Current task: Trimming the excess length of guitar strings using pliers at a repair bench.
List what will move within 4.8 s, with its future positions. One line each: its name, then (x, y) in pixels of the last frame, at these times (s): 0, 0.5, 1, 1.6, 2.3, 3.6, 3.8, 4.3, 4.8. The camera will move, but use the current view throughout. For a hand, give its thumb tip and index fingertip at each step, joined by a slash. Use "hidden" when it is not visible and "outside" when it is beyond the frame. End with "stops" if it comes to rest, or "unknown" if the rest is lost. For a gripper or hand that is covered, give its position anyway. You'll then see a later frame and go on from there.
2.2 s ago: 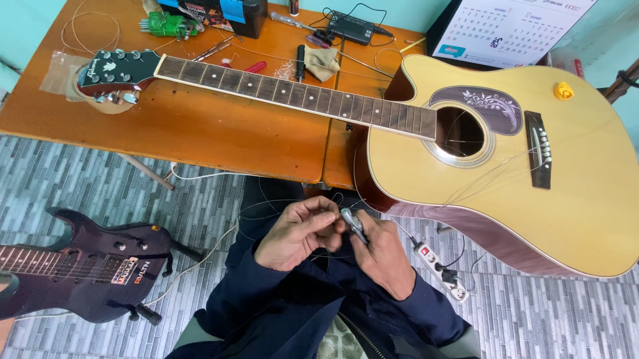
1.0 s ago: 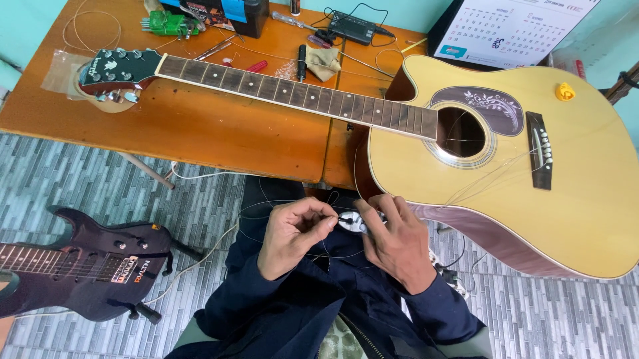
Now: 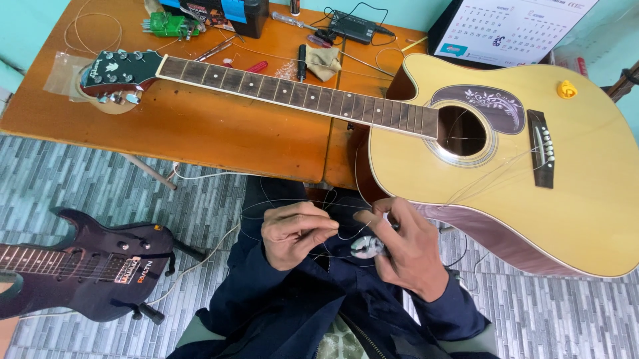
silver metal pliers: (371, 246) (397, 240) (359, 239) (358, 239) (357, 240) (358, 234) (359, 234) stops
left hand: (338, 221)/(341, 220) (331, 211)/(334, 215) (335, 230)/(332, 231) (340, 235)/(338, 237) (340, 233)/(334, 243) (345, 222)/(345, 220) (342, 224)/(342, 224) (348, 232)/(348, 232) (345, 234)/(344, 236)
right hand: (386, 242)/(358, 218) (397, 240)/(376, 221) (346, 250)/(339, 247) (346, 247)/(347, 251) (346, 247)/(345, 250) (344, 234)/(354, 244) (343, 234)/(356, 243) (344, 223)/(349, 238) (349, 232)/(347, 234)

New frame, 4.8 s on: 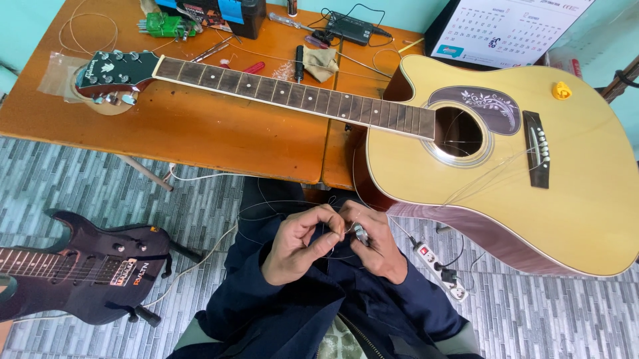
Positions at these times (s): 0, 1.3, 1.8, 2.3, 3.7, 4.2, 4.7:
right hand: (346, 232)/(344, 235) (353, 224)/(342, 223) (351, 225)/(341, 222) (352, 219)/(344, 227) (342, 236)/(339, 236) (339, 233)/(347, 240) (337, 230)/(357, 241)

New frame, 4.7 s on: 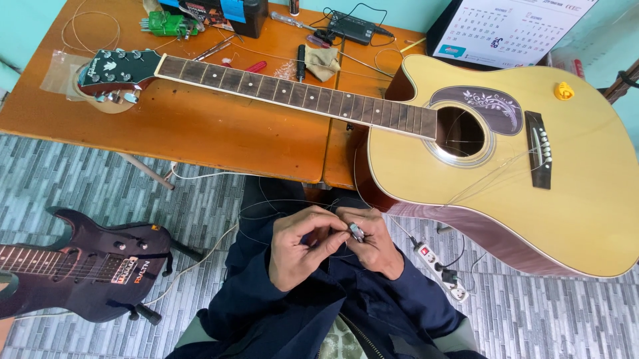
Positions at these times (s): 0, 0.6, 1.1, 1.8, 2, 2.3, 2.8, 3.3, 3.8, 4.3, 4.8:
silver metal pliers: (356, 232) (358, 230) (351, 231) (353, 220) (351, 220) (349, 219) (350, 219) (383, 213) (355, 218) (354, 223) (366, 221)
thin looped metal guitar string: (340, 228) (340, 225) (333, 218) (332, 210) (332, 210) (331, 210) (328, 208) (330, 212) (329, 217) (332, 220) (334, 223)
left hand: (351, 232)/(347, 228) (345, 225)/(346, 223) (332, 216)/(332, 214) (333, 209)/(331, 207) (334, 209)/(331, 207) (335, 215)/(331, 212) (325, 210)/(324, 211) (328, 215)/(333, 218) (329, 219)/(331, 223) (328, 220)/(332, 225) (331, 222)/(335, 227)
right hand: (338, 230)/(358, 240) (344, 223)/(355, 235) (332, 243)/(325, 214) (348, 227)/(346, 229) (346, 226)/(344, 233) (339, 226)/(341, 236) (343, 232)/(333, 214) (347, 215)/(348, 205) (349, 221)/(340, 212) (350, 229)/(338, 218) (373, 205)/(363, 199)

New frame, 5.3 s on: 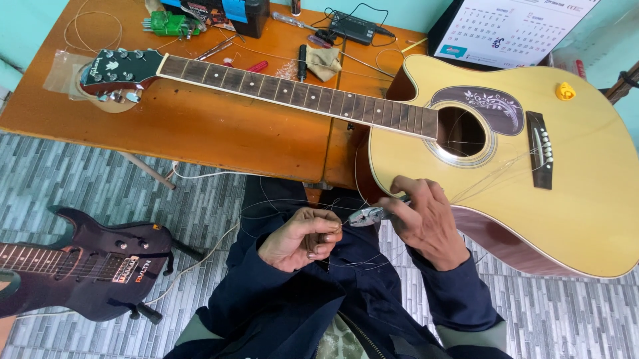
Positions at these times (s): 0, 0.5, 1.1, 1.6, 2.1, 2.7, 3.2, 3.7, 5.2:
silver metal pliers: (373, 214) (372, 219) (376, 220) (369, 218) (371, 208) (393, 221) (376, 215) (373, 216) (365, 221)
thin looped metal guitar string: (335, 224) (338, 229) (338, 230) (337, 220) (331, 210) (333, 217) (335, 226) stops
left hand: (337, 223)/(340, 230) (342, 230)/(343, 236) (341, 230)/(344, 235) (344, 220)/(344, 216) (331, 209)/(335, 213) (332, 216)/(336, 217) (342, 224)/(342, 228) (333, 226)/(337, 231) (331, 223)/(335, 227)
right hand: (400, 196)/(385, 198) (393, 201)/(379, 204) (390, 206)/(384, 192) (369, 214)/(369, 197) (402, 195)/(371, 175) (388, 206)/(389, 207) (392, 189)/(393, 195) (382, 204)/(394, 206) (379, 218)/(390, 217)

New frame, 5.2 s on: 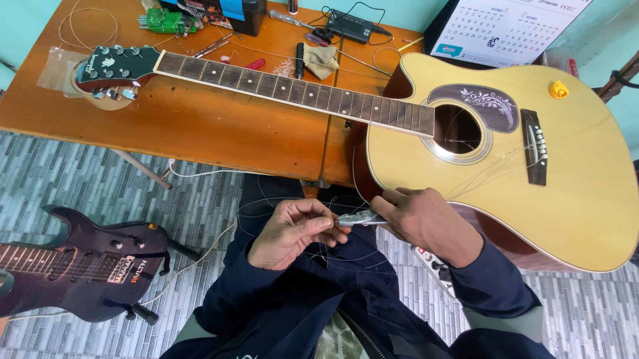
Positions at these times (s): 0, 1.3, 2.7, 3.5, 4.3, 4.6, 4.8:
silver metal pliers: (363, 218) (369, 208) (360, 216) (356, 233) (352, 232) (357, 218) (353, 207)
thin looped metal guitar string: (329, 221) (330, 211) (324, 220) (322, 223) (323, 233) (321, 221) (319, 212)
left hand: (330, 221)/(334, 225) (331, 216)/(339, 210) (325, 222)/(320, 224) (323, 231)/(316, 232) (330, 231)/(329, 228) (313, 218)/(314, 224) (313, 207)/(311, 215)
right hand: (377, 216)/(388, 215) (382, 196)/(385, 199) (365, 230)/(348, 219) (354, 247)/(339, 241) (352, 242)/(350, 225) (382, 195)/(365, 193) (379, 185)/(367, 189)

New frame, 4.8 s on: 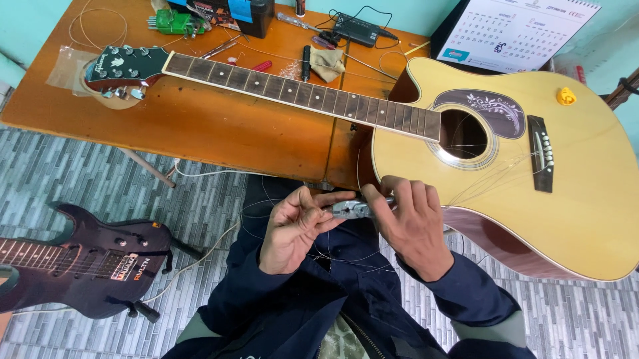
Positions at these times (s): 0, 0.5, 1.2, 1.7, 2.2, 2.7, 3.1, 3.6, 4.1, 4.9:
silver metal pliers: (357, 209) (356, 206) (356, 206) (364, 206) (362, 214) (364, 218) (364, 220) (366, 222) (365, 215) (411, 205)
thin looped metal guitar string: (323, 213) (322, 210) (323, 210) (330, 213) (329, 216) (330, 220) (332, 227) (332, 228) (325, 224) (329, 207)
left hand: (317, 208)/(315, 217) (316, 204)/(314, 212) (317, 203)/(317, 212) (333, 211)/(333, 203) (331, 208)/(336, 215) (321, 214)/(340, 219) (340, 222)/(334, 220) (336, 217)/(336, 218) (326, 222)/(336, 220) (329, 204)/(336, 202)
right hand: (384, 187)/(371, 191) (386, 189)/(369, 187) (382, 189)/(366, 186) (393, 191)/(374, 183) (392, 197)/(368, 188) (394, 202)/(368, 192) (391, 196)/(373, 193) (396, 198)/(372, 193) (392, 187)/(378, 190) (402, 190)/(394, 174)

